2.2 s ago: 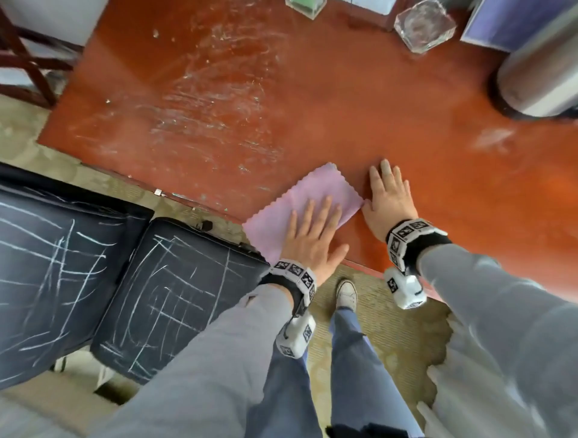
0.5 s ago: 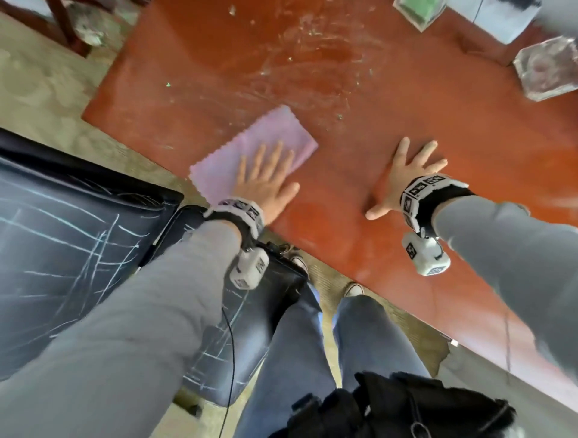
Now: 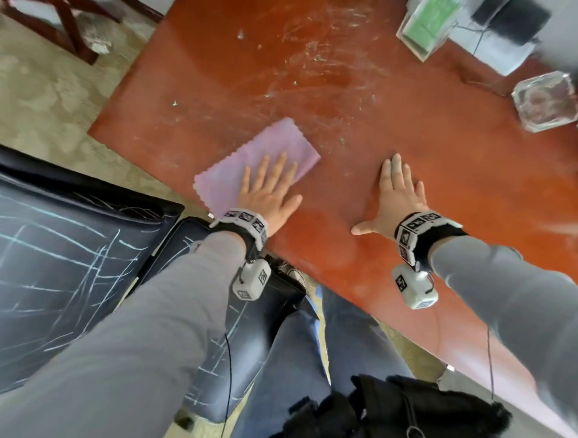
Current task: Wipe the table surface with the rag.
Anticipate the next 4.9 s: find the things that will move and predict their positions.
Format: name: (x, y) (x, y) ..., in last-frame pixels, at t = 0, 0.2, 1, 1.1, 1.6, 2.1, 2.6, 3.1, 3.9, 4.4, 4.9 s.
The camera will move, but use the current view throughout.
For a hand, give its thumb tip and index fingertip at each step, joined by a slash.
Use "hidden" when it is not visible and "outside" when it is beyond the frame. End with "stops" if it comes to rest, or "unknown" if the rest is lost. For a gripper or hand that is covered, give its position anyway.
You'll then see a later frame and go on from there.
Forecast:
pink-purple rag: (256, 168) (306, 177) (329, 110) (351, 129) (333, 83) (322, 63) (324, 60) (303, 17) (255, 18) (264, 65) (283, 112)
left hand: (299, 195)/(293, 161) (351, 210)/(340, 173) (377, 134)/(362, 103) (398, 162)/(382, 129) (374, 107)/(367, 80) (362, 93)/(357, 65) (360, 99)/(368, 65) (354, 32)/(343, 2) (313, 29)/outside (308, 68)/(306, 40) (326, 126)/(328, 96)
right hand: (349, 234)/(390, 161) (361, 229)/(406, 157) (393, 194)/(426, 116) (394, 192)/(427, 115) (395, 189)/(429, 113) (374, 161)/(407, 85) (365, 139)/(398, 63) (366, 138)/(399, 58) (366, 140)/(398, 59) (361, 143)/(393, 66) (354, 162)/(384, 84)

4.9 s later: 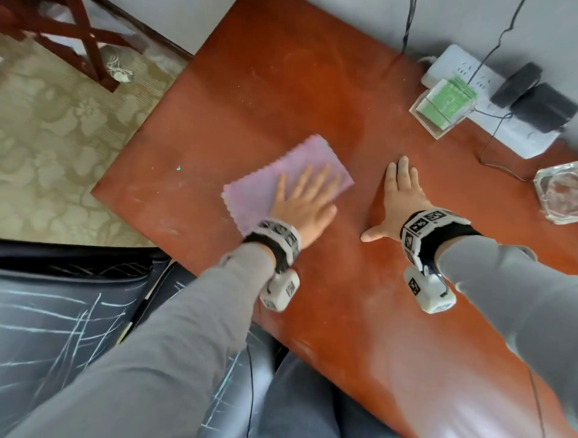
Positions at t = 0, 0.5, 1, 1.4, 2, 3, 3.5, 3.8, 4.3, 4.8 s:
pink-purple rag: (287, 185) (246, 227) (204, 223) (210, 227) (180, 158) (255, 89) (277, 49) (243, 62) (223, 166) (200, 208)
left hand: (331, 203)/(335, 171) (291, 235)/(291, 203) (253, 236)/(251, 202) (255, 256)/(259, 221) (228, 173)/(229, 143) (299, 116)/(306, 87) (319, 66)/(327, 44) (293, 81)/(291, 53) (275, 175)/(274, 149) (255, 218)/(248, 185)
right hand: (359, 241)/(394, 163) (348, 271)/(377, 190) (300, 278)/(319, 193) (262, 260)/(294, 180) (251, 221)/(276, 138) (288, 169)/(318, 94) (290, 169)/(319, 94) (290, 169)/(319, 92) (317, 196)/(330, 139) (367, 275)/(382, 222)

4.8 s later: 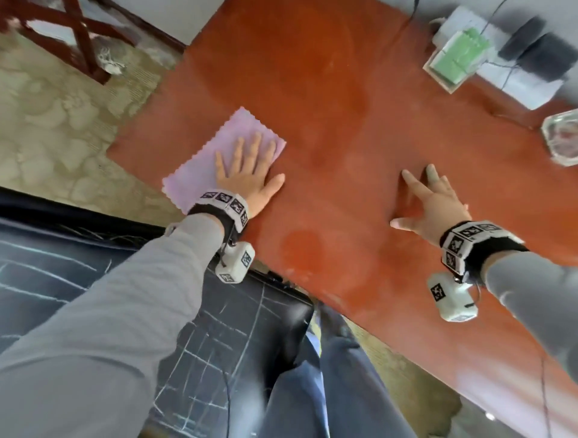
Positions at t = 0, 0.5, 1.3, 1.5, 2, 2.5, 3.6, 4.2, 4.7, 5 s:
pink-purple rag: (224, 163) (259, 214) (428, 310) (505, 289) (498, 262) (456, 183) (377, 140) (398, 95) (368, 79) (319, 50)
left hand: (279, 172)/(271, 140) (312, 222)/(305, 190) (326, 284)/(312, 244) (329, 283)/(316, 242) (338, 264)/(329, 221) (336, 213)/(306, 169) (416, 167)/(407, 133) (435, 139)/(440, 109) (422, 114)/(414, 84) (364, 70)/(364, 44)
right hand: (392, 224)/(405, 172) (444, 260)/(442, 222) (397, 339)/(391, 300) (450, 279)/(472, 250) (446, 256)/(461, 222) (407, 192)/(418, 158) (447, 157)/(459, 130) (453, 165)/(460, 126) (446, 156)/(461, 128) (408, 154)/(426, 117)

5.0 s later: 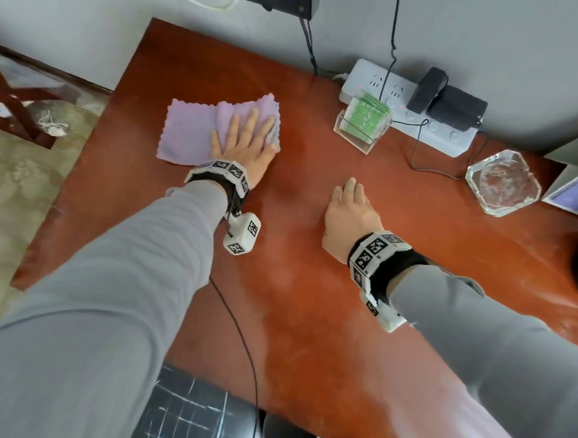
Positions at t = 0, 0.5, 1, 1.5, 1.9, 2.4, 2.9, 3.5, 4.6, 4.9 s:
pink-purple rag: (219, 132) (229, 121) (184, 209) (99, 248) (99, 277) (245, 315) (227, 342) (361, 312) (295, 370) (492, 418)
left hand: (272, 143)/(268, 114) (275, 148)/(279, 119) (234, 241)/(239, 211) (154, 266)/(155, 235) (166, 290)/(158, 258) (294, 358)/(302, 322) (186, 331)/(168, 299) (203, 330)/(173, 300) (249, 345)/(231, 307) (326, 376)/(310, 328)
right hand: (331, 228)/(344, 184) (303, 221)/(314, 175) (253, 207)/(238, 175) (233, 223)/(226, 190) (245, 243)/(219, 219) (314, 296)/(286, 262) (244, 406)/(231, 364) (331, 335)/(346, 298) (289, 399)/(290, 356) (461, 432)/(487, 401)

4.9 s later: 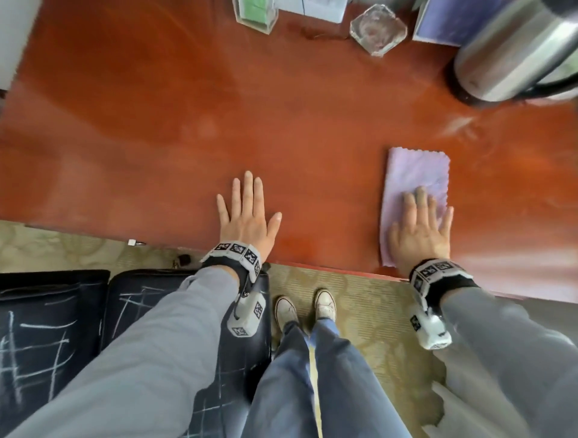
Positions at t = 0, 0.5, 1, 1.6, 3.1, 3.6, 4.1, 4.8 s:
pink-purple rag: (415, 206) (375, 215) (476, 223) (451, 189) (516, 150) (553, 143) (569, 142) (564, 203)
left hand: (276, 212)/(255, 180) (274, 212)/(253, 181) (424, 210)/(415, 176) (418, 208)/(405, 168) (453, 208)/(449, 129) (482, 165)/(488, 120) (480, 171)/(487, 120) (487, 211)/(484, 175)
right hand: (396, 226)/(410, 198) (347, 238)/(361, 206) (450, 240)/(460, 211) (432, 211)/(431, 178) (491, 164)/(499, 112) (531, 151)/(540, 103) (550, 149)/(560, 107) (527, 244)/(523, 200)

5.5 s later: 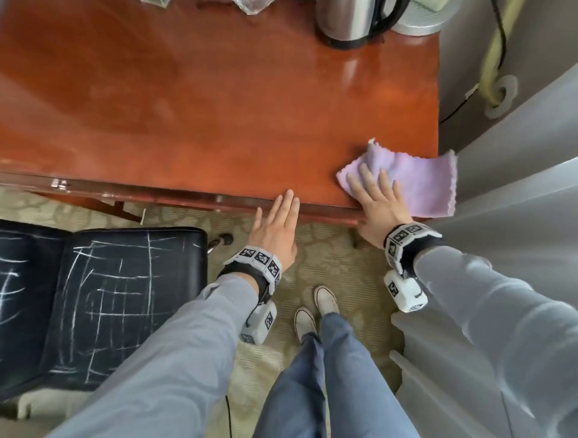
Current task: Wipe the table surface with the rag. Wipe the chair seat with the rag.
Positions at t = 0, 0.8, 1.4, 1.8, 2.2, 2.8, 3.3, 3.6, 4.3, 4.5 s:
pink-purple rag: (400, 181) (257, 210) (92, 344) (79, 358) (156, 318) (181, 318) (172, 329) (168, 320) (174, 334) (180, 338)
left hand: (292, 241)/(295, 197) (257, 222)/(242, 173) (36, 389)/(54, 365) (73, 374)/(61, 389) (151, 368)/(147, 349) (189, 381)/(161, 365) (189, 385)/(160, 366) (191, 388)/(161, 367) (200, 367)/(160, 367) (202, 367)/(160, 370)
right hand: (362, 224)/(351, 175) (269, 208)/(244, 195) (123, 310)/(129, 307) (86, 345)/(100, 347) (157, 308)/(161, 308) (199, 334)/(186, 328) (185, 342)/(161, 334) (183, 327)/(155, 329) (184, 353)/(162, 346) (193, 351)/(169, 350)

